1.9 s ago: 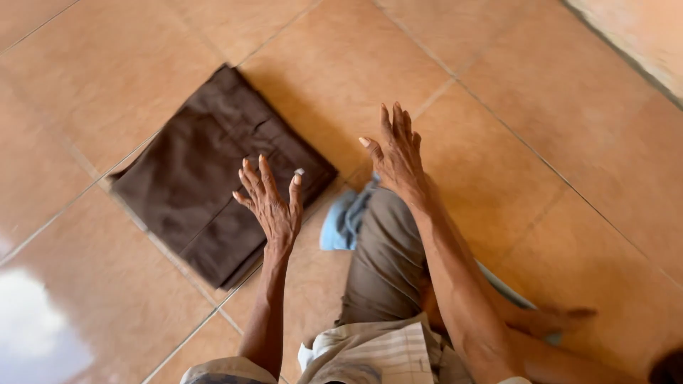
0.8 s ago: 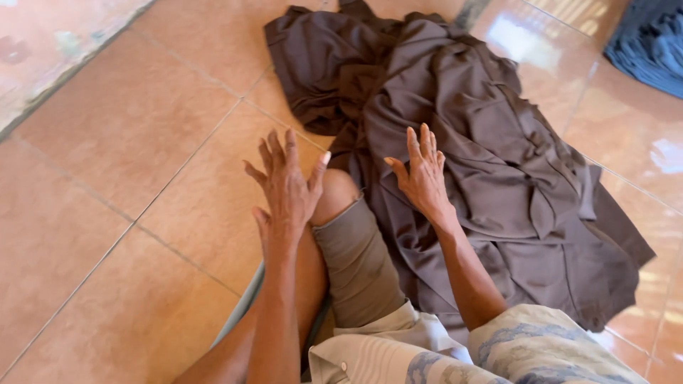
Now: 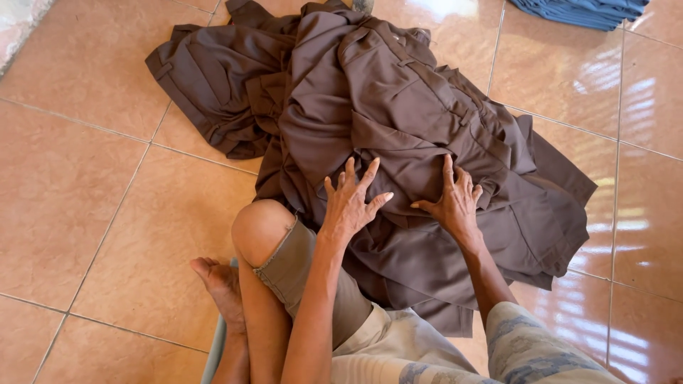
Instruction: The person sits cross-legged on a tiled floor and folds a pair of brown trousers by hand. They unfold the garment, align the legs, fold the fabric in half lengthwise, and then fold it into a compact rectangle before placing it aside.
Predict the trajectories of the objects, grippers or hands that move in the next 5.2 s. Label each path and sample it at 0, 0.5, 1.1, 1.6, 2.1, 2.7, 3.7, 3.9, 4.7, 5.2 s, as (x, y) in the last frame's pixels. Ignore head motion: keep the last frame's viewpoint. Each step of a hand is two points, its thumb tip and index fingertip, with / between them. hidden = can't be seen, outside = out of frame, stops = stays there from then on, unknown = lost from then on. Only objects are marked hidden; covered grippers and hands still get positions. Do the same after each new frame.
brown trousers: (427, 133) (425, 140) (397, 155) (353, 151) (202, 208) (107, 343) outside outside (107, 360) outside
left hand: (390, 197)/(376, 161) (396, 190)/(357, 158) (327, 197)/(315, 170) (298, 207)/(292, 190) (117, 313)/(90, 316) outside outside outside outside outside
right hand: (415, 208)/(449, 156) (387, 222)/(397, 191) (332, 264)/(335, 213) (341, 185)/(347, 134) (181, 207)/(176, 198) (163, 321)/(116, 284) outside outside (117, 335)/(120, 292) (155, 381)/(142, 336)

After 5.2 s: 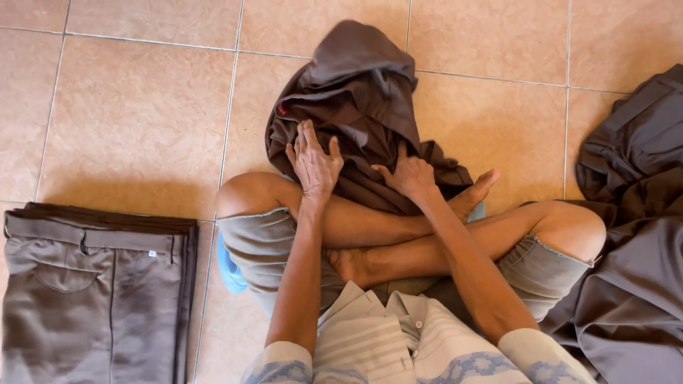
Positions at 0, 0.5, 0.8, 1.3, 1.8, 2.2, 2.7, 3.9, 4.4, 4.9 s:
brown trousers: (352, 123) (358, 127) (370, 128) (382, 118) (389, 115) (386, 116) (395, 116) (354, 125) (367, 123) (390, 119)
left hand: (334, 142)/(309, 120) (326, 146)/(323, 125) (332, 138)/(331, 135) (462, 145)/(491, 126) (385, 171)/(369, 142) (456, 165)/(463, 103) (438, 154)/(443, 136) (263, 131)/(273, 137) (270, 124)/(280, 137) (442, 122)/(445, 105)
right hand: (376, 169)/(403, 144) (408, 166)/(422, 158) (444, 132)/(447, 138) (525, 132)/(480, 116) (466, 132)/(470, 127) (456, 152)/(465, 139) (458, 149)/(446, 135) (452, 131)/(442, 123) (438, 178)/(442, 152) (455, 167)/(452, 146)

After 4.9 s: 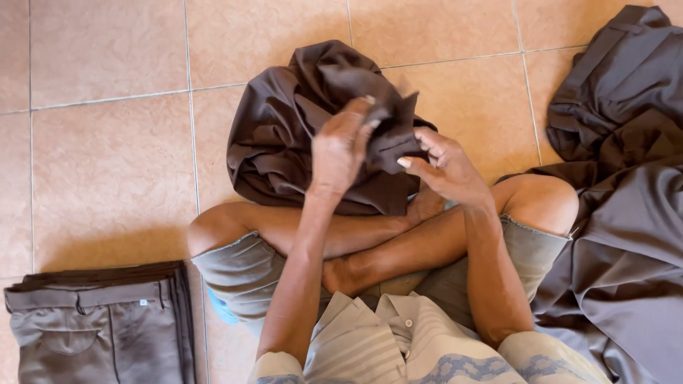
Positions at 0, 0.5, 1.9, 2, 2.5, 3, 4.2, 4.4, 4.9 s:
brown trousers: (326, 128) (331, 128) (294, 124) (294, 120) (308, 125) (303, 129) (299, 138) (296, 142) (292, 141)
left hand: (376, 121)/(374, 104) (403, 135)/(406, 120) (140, 166)/(135, 174) (128, 174)/(125, 186) (130, 182)/(125, 187) (129, 173)/(125, 191) (132, 182)/(126, 191) (132, 181)/(127, 189) (134, 176)/(127, 193)
right hand: (400, 161)/(393, 141) (408, 143)/(401, 133) (413, 144)/(408, 134) (455, 129)/(457, 130) (455, 135)/(457, 129) (378, 124)/(374, 122) (408, 181)/(398, 177) (395, 169)/(401, 153) (387, 142)/(378, 139)

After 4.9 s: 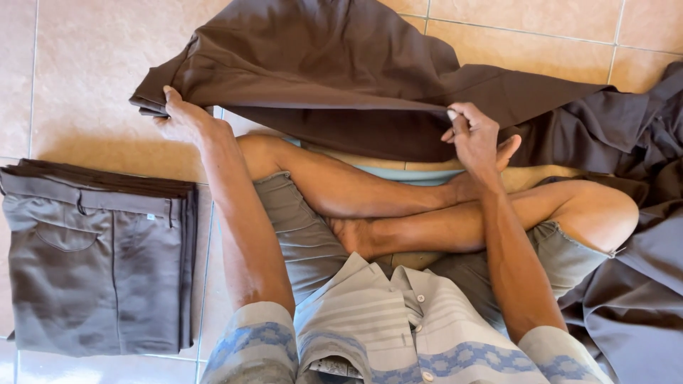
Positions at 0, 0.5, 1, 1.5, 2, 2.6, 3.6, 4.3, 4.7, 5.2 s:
brown trousers: (352, 85) (358, 89) (357, 93) (356, 92) (371, 80) (397, 75) (344, 16) (349, 66) (333, 57) (336, 55)
left hand: (169, 82)/(156, 100) (185, 72)/(177, 89) (174, 81)/(172, 90) (167, 76)/(164, 97) (176, 88)/(160, 109) (417, 107)/(431, 96) outside (333, 131)/(329, 97) (319, 124)/(316, 101) (328, 111)/(333, 108)
right hand: (453, 113)/(445, 108) (469, 99)/(466, 97) (487, 150)/(446, 145) (414, 159)/(421, 150) (453, 130)/(463, 124) (449, 117)/(452, 102) (599, 52)/(615, 12) (472, 120)/(481, 117) (500, 120)/(506, 122) (511, 113)/(512, 117)

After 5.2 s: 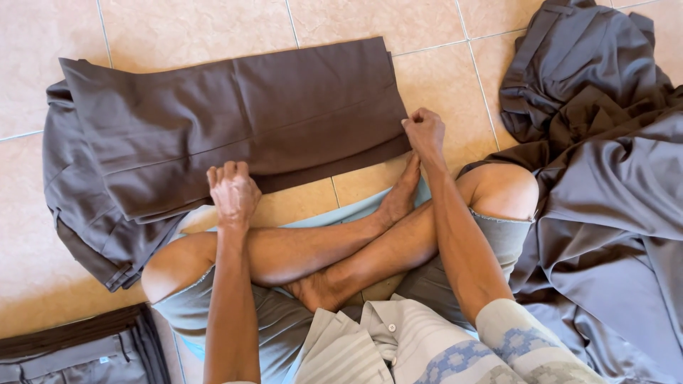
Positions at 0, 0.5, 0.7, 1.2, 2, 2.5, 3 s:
brown trousers: (229, 133) (230, 137) (231, 139) (233, 134) (233, 137) (199, 146) (226, 139)
left hand: (243, 183)/(246, 179) (243, 184)/(241, 180) (250, 195)/(250, 186) (246, 181)/(243, 178) (263, 190)/(254, 175) (275, 190)/(270, 165) (279, 191)/(276, 174)
right hand: (405, 123)/(409, 125) (406, 119)/(410, 123) (401, 124)/(403, 123) (401, 106)/(406, 105) (402, 121)/(407, 119) (317, 122)/(324, 118) (383, 116)/(392, 111)

